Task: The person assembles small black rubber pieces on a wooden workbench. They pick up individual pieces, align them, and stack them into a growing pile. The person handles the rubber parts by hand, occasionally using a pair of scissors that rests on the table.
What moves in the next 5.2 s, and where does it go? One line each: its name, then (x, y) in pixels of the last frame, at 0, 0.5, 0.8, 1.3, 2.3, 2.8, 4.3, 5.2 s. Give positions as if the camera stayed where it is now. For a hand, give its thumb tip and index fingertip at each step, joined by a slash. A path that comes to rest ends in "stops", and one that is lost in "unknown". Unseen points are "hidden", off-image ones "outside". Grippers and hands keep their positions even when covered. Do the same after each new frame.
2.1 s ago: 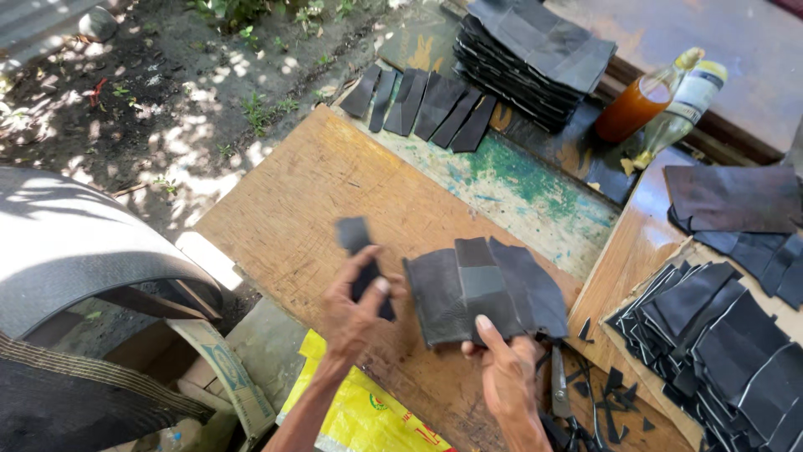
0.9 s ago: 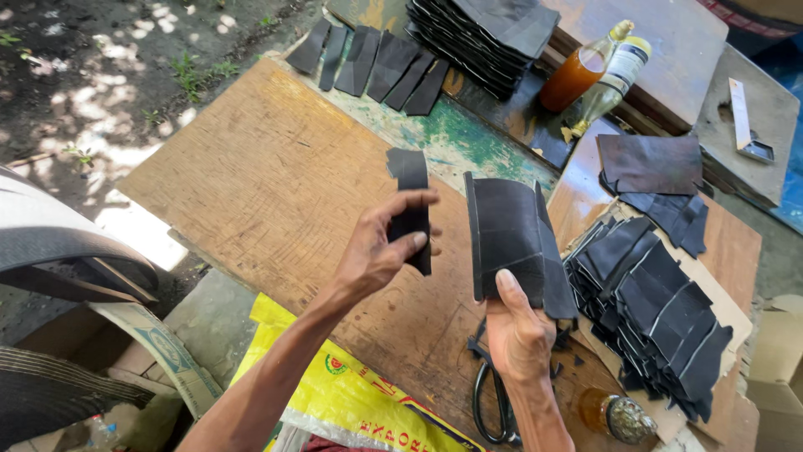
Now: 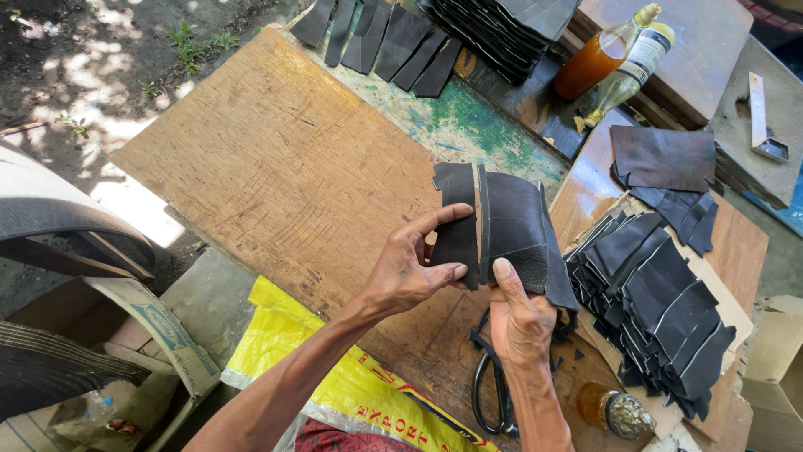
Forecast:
narrow black rubber strip: (455, 227) (456, 227) (457, 227) (454, 228) (451, 227) (452, 232) (455, 243) (430, 239)
black rubber patchwork panel: (521, 236) (519, 236) (520, 237) (515, 240) (515, 242) (522, 246) (510, 250) (484, 249)
left hand: (464, 270)/(468, 211) (465, 270)/(469, 212) (465, 271)/(470, 213) (463, 266)/(468, 212) (460, 268)/(465, 212) (461, 270)/(465, 212) (462, 261)/(464, 222) (443, 257)/(439, 223)
right hand: (500, 264)/(514, 237) (499, 265)/(515, 237) (499, 267)/(516, 237) (493, 269)/(507, 240) (483, 278)/(509, 249) (479, 279)/(515, 251) (482, 276)/(507, 252) (450, 278)/(473, 254)

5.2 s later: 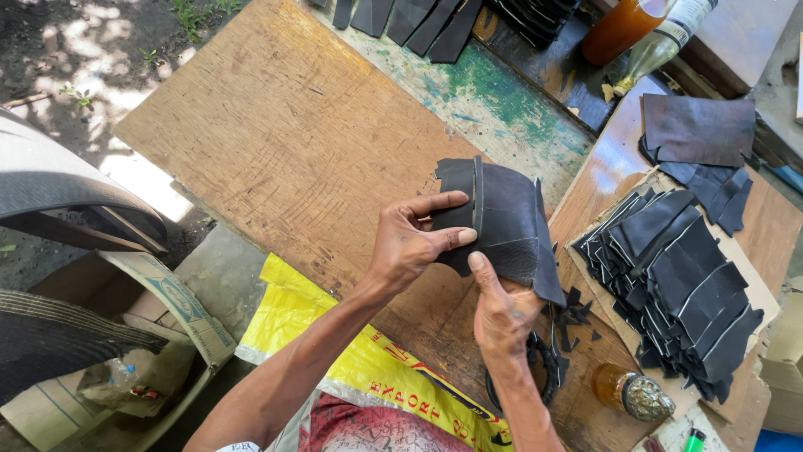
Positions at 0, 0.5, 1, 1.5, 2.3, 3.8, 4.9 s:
narrow black rubber strip: (454, 216) (406, 208) (399, 201) (411, 211) (423, 207) (434, 217) (440, 218)
black rubber patchwork panel: (512, 227) (459, 227) (457, 244) (469, 240) (474, 237) (492, 254) (491, 254)
left hand: (468, 235)/(464, 199) (423, 236)/(422, 180) (407, 254)/(417, 189) (411, 231)/(424, 192) (429, 234)/(439, 189) (444, 242)/(446, 181) (438, 237)/(458, 182)
right hand: (474, 258)/(500, 232) (484, 244)/(494, 210) (469, 242)/(455, 205) (465, 220)/(470, 211) (471, 216)/(472, 202) (484, 224)/(484, 211) (483, 222)/(482, 210)

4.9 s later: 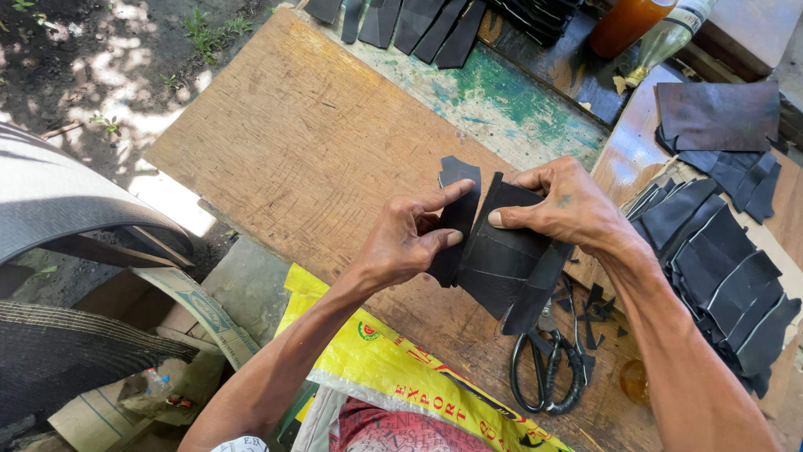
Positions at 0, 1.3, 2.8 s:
left hand: (454, 238)/(470, 182) (463, 232)/(468, 186) (471, 224)/(474, 188)

